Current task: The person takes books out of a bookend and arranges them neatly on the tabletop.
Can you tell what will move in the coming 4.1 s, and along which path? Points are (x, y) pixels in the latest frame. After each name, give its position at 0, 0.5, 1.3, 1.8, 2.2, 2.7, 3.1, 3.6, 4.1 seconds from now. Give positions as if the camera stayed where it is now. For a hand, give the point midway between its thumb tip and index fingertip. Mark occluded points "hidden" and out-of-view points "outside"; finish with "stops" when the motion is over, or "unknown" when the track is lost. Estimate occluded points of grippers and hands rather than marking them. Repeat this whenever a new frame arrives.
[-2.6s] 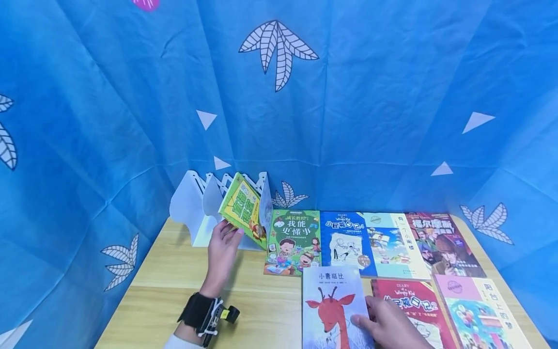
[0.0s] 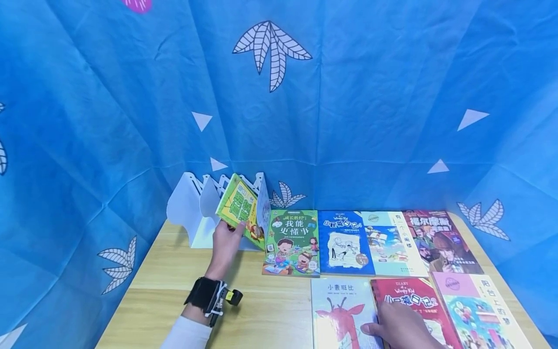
thick lime-green and yellow book: (242, 209) (241, 210) (238, 214) (233, 219) (228, 230) (224, 245) (235, 256) (263, 273) (277, 287)
left hand: (234, 217) (234, 219) (228, 223) (219, 229) (211, 240) (204, 255) (217, 266) (242, 280) (255, 292)
right hand: (359, 326) (364, 329) (360, 318) (354, 308) (349, 300) (341, 290) (329, 279) (306, 278) (294, 284)

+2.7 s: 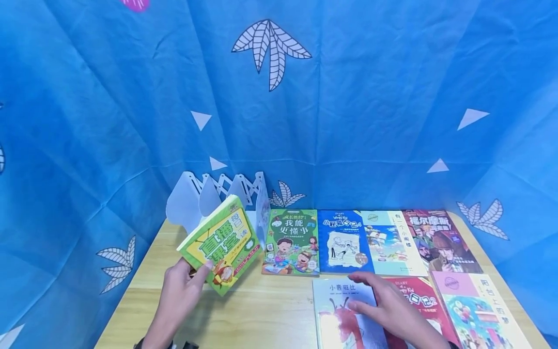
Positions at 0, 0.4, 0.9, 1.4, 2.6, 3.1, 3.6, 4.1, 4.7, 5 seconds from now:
thick lime-green and yellow book: (223, 244) (235, 256) (263, 273) (277, 287) (281, 292) (282, 300) (284, 307) (287, 317) (285, 322) (285, 323)
left hand: (203, 255) (216, 265) (241, 279) (254, 292) (248, 281) (231, 266) stops
right hand: (341, 289) (328, 278) (306, 277) (294, 284) (299, 288) (295, 293) (298, 309) (301, 324) (300, 330) (276, 337)

